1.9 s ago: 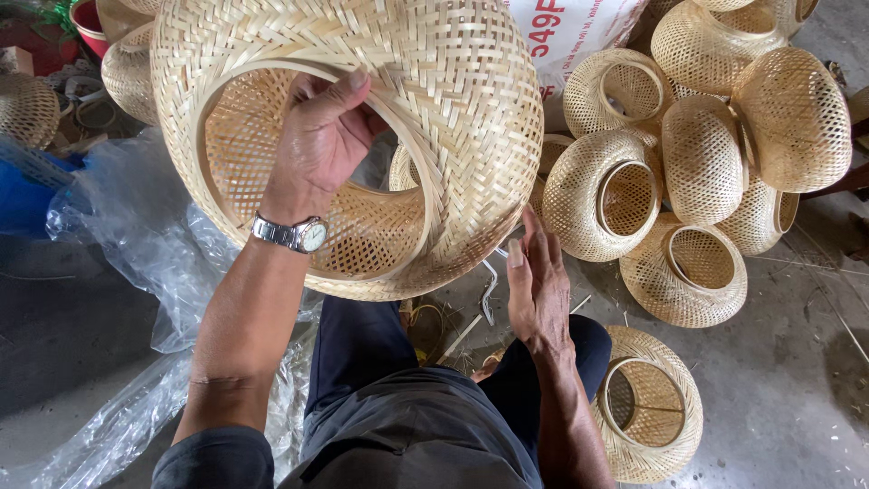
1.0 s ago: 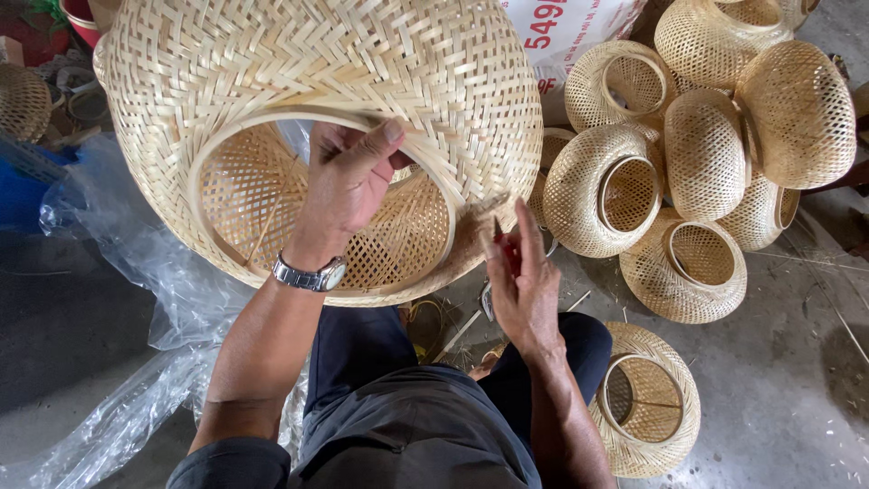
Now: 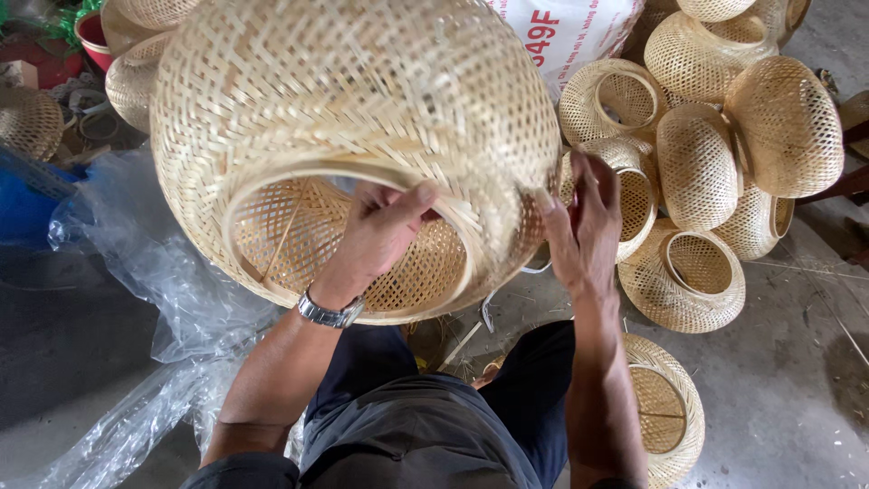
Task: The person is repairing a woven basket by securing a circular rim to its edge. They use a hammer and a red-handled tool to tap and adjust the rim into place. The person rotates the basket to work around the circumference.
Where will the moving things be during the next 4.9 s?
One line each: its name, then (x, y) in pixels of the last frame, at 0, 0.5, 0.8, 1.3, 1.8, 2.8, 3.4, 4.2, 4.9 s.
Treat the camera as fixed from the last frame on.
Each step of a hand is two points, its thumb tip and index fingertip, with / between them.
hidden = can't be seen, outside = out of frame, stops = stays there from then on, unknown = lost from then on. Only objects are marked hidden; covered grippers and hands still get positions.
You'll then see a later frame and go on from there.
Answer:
large woven bamboo basket: (353, 152) (383, 157) (360, 135) (347, 147) (341, 153) (341, 171) (341, 171) (328, 173) (337, 174)
red-handled tool: hidden hidden hidden (523, 269) (533, 246) (541, 240) (528, 254) (532, 261) (521, 250)
left hand: (427, 194)/(427, 200) (404, 128)/(407, 120) (418, 137)/(412, 130) (422, 163)/(432, 138) (408, 152)/(413, 126) (397, 149)/(407, 123) (393, 150)/(401, 125) (389, 154)/(395, 137) (370, 145)/(380, 127)
right hand: (545, 194)/(569, 149) (579, 212)/(591, 175) (523, 250)/(547, 206) (483, 246)/(524, 193) (499, 243)/(514, 196) (506, 243)/(481, 213) (494, 254)/(499, 195) (502, 236)/(501, 197) (485, 256)/(482, 193)

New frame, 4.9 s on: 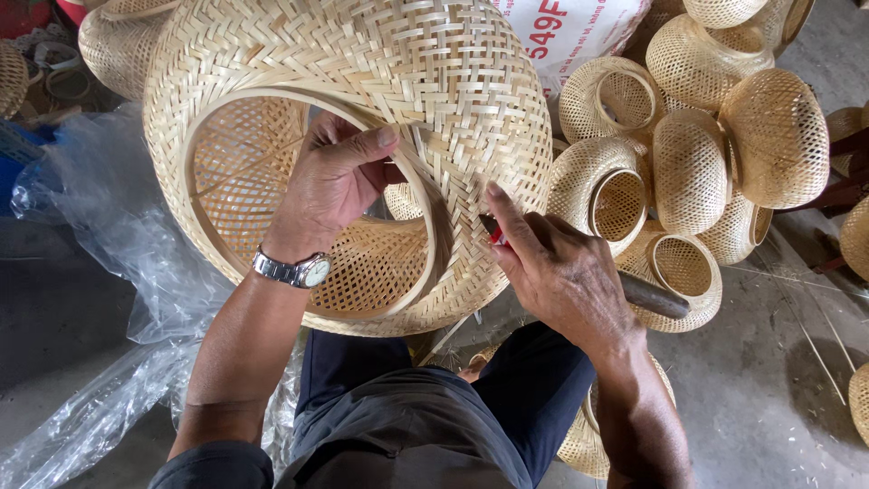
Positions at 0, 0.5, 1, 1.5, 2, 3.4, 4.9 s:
large woven bamboo basket: (348, 159) (348, 159) (333, 152) (334, 152) (335, 154) (348, 161) (303, 152)
red-handled tool: (530, 249) (522, 267) (510, 258) (513, 257) (510, 259) (538, 249) (490, 305)
left hand: (385, 131)/(395, 113) (391, 134)/(405, 112) (396, 139)/(404, 120) (399, 140)/(407, 116) (402, 144)/(409, 125) (434, 205)/(416, 153) (441, 222)/(423, 193)
right hand: (492, 253)/(495, 189) (471, 262)/(455, 236) (485, 254)/(501, 194) (482, 248)/(490, 197) (485, 247)/(498, 197) (517, 238)/(528, 201) (460, 298)/(471, 229)

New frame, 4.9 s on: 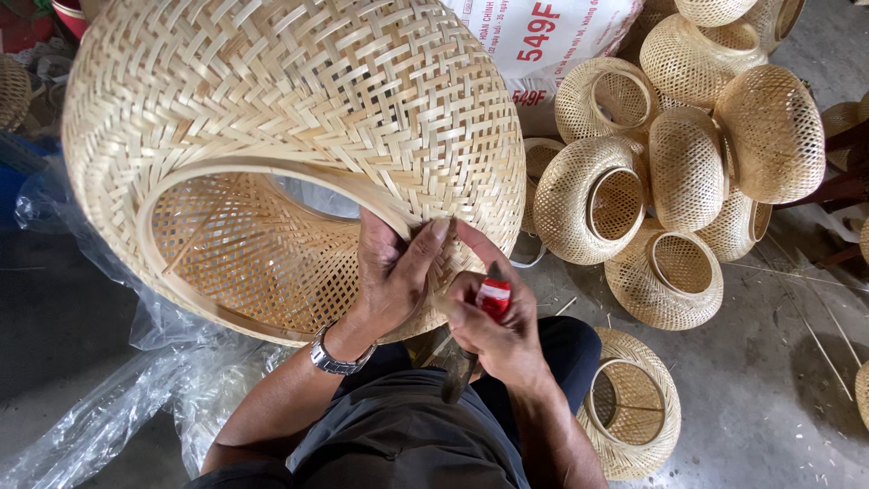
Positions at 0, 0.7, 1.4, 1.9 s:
large woven bamboo basket: (296, 160) (299, 159) (250, 172) (242, 175)
red-handled tool: (486, 312) (487, 309) (475, 266) (464, 266)
left hand: (436, 228)/(418, 200) (418, 205)/(385, 158) (436, 212)/(414, 200) (439, 212)/(421, 209)
right hand: (456, 305)/(467, 236) (458, 302)/(469, 247) (457, 266)/(479, 206) (453, 258)/(464, 216)

